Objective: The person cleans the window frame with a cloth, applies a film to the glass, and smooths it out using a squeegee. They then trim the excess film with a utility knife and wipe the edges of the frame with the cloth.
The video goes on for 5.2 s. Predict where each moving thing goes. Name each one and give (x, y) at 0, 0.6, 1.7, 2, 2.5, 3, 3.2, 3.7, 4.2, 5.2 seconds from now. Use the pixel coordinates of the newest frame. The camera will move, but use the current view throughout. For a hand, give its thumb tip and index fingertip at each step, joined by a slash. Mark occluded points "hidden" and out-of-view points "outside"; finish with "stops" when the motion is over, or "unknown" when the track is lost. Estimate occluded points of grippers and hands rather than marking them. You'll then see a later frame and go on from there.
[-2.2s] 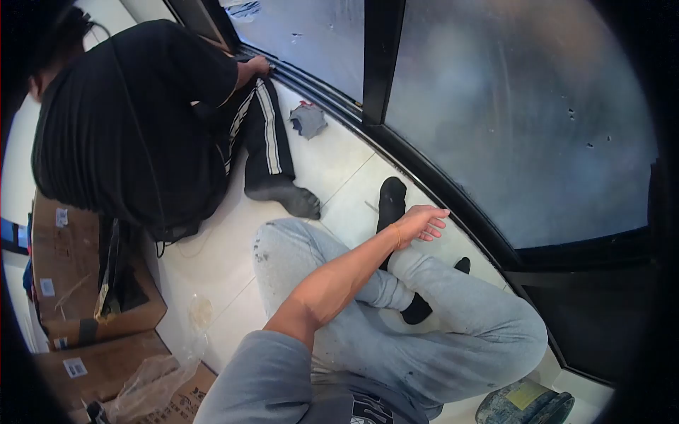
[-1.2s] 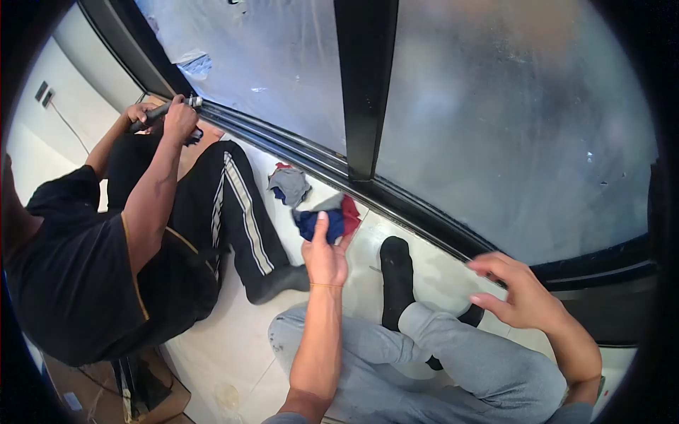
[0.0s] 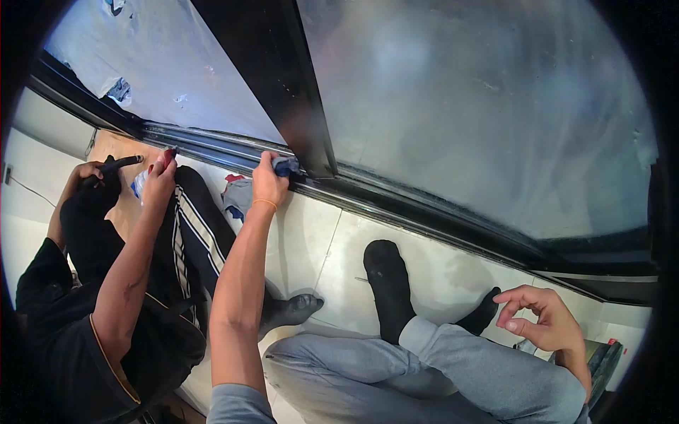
navy, red and grey cloth: (284, 166) (293, 167) (297, 171) (275, 161) (245, 147) (289, 159) (273, 155) (243, 149) (295, 164) (292, 172)
left hand: (283, 170)/(281, 158) (283, 178)/(276, 159) (288, 174)/(296, 162) (291, 164)/(294, 157) (236, 148)/(236, 139) (281, 169)/(283, 161) (293, 170)/(296, 166) (234, 147)/(234, 140) (281, 172)/(284, 162) (283, 180)/(288, 163)
right hand: (506, 328)/(498, 300) (506, 324)/(499, 297) (503, 326)/(501, 303) (509, 319)/(508, 297) (516, 314)/(514, 294) stops

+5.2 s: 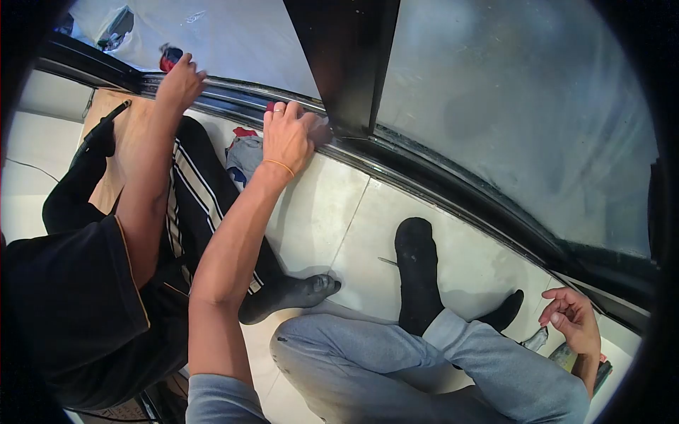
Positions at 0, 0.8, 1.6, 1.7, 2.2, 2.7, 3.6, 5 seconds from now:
navy, red and grey cloth: (316, 127) (326, 129) (239, 95) (236, 97) (324, 118) (277, 110) (325, 134) hidden
left hand: (305, 135)/(312, 116) (320, 133)/(315, 121) (276, 101)/(275, 98) (265, 99)/(265, 94) (310, 116)/(312, 111) (267, 110)/(269, 101) (308, 131)/(309, 124) (270, 100)/(270, 98)

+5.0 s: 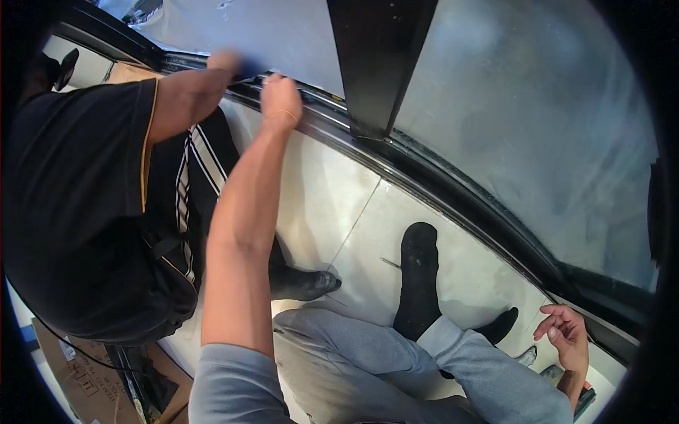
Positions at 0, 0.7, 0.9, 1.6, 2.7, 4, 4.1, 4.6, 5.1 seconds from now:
navy, red and grey cloth: hidden (250, 68) (257, 77) (341, 243) (329, 247) (339, 268) (353, 276) (380, 269) (385, 273)
left hand: (290, 92)/(291, 90) (266, 83)/(264, 80) (248, 83)/(244, 80) (313, 249)/(341, 225) (301, 250)/(332, 232) (302, 281)/(328, 247) (313, 289)/(339, 252) (340, 282)/(367, 245) (346, 284)/(372, 246)
right hand: (549, 330)/(545, 309) (547, 329)/(546, 310) (546, 329)/(544, 311) (547, 390)/(549, 363) (539, 372)/(537, 364) (566, 345)/(568, 331) (569, 327)/(570, 315) unknown

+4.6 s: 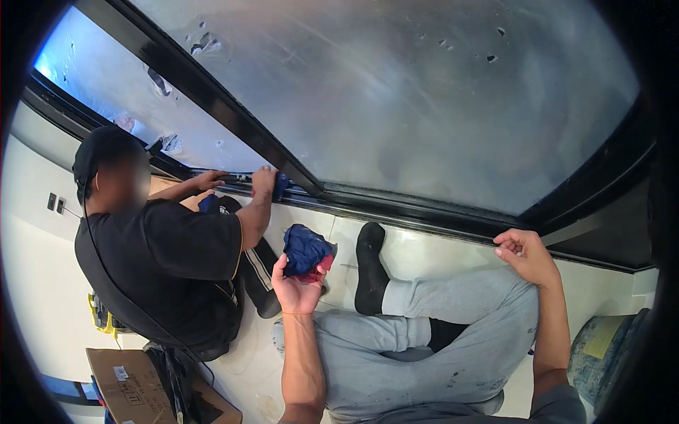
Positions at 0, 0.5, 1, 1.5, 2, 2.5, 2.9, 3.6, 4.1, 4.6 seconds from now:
navy, red and grey cloth: (308, 251) (310, 251) (309, 251) (311, 251) (310, 251) (311, 240) (311, 238) (316, 245) (312, 251) (623, 292)
left hand: (282, 255)/(300, 241) (284, 256)/(302, 241) (284, 255)/(302, 241) (286, 253)/(302, 241) (286, 253)/(301, 241) (285, 255)/(300, 242) (304, 257)/(310, 247) (310, 263)/(321, 256) (292, 257)/(296, 238) (635, 311)/(632, 247)

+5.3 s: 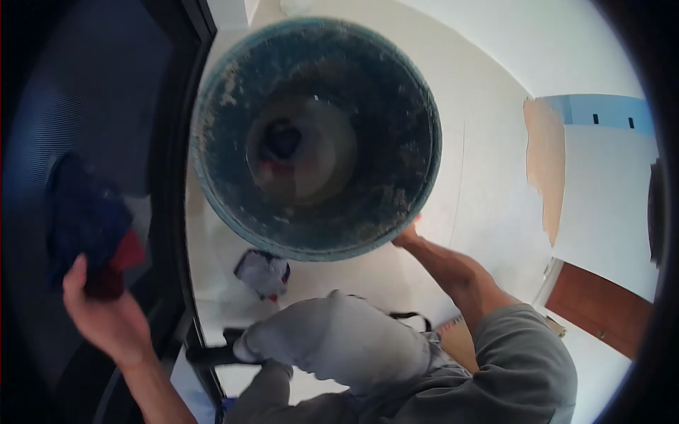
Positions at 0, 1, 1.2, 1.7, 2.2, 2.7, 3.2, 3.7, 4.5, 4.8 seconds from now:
navy, red and grey cloth: (93, 225) (331, 373) outside outside outside outside outside outside outside outside
paint-stained green bucket: (315, 140) (315, 140) (315, 140) (313, 281) (316, 380) (266, 412) (265, 392) (268, 386) stops
left hand: (70, 274)/(72, 249) (322, 385)/(316, 375) outside outside outside outside outside outside outside outside
right hand: (377, 238)/(406, 201) (462, 194)/(428, 197) (383, 204)/(375, 209) (413, 210)/(398, 212) outside/(368, 419) outside outside/(296, 418) outside/(333, 420) outside outside

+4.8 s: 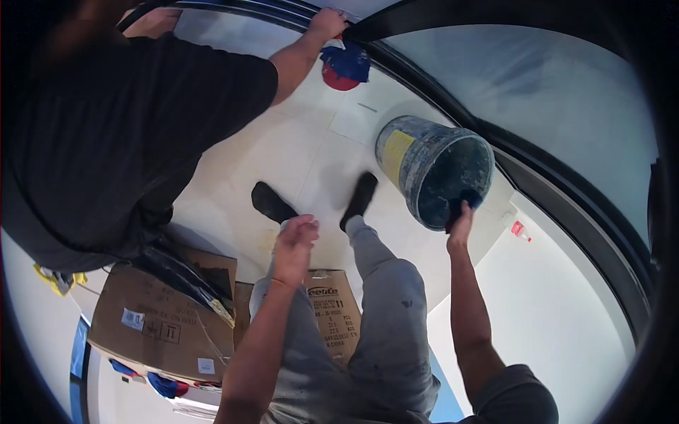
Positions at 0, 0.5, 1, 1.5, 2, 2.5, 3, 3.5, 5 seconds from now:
left hand: (314, 228)/(313, 219) (344, 163)/(341, 153) (350, 141)/(343, 129) (318, 132)/(309, 121) (306, 123)/(295, 111) (322, 138)/(313, 122) (309, 145)/(304, 138) (310, 146)/(309, 138) (309, 150)/(312, 141)
right hand: (463, 202)/(463, 199) (414, 175)/(421, 170) (419, 188)/(427, 186) (424, 194)/(431, 193) (418, 187)/(425, 187) (413, 191)/(420, 191) (418, 135)/(426, 134) (403, 100)/(413, 100) (422, 117)/(430, 119)

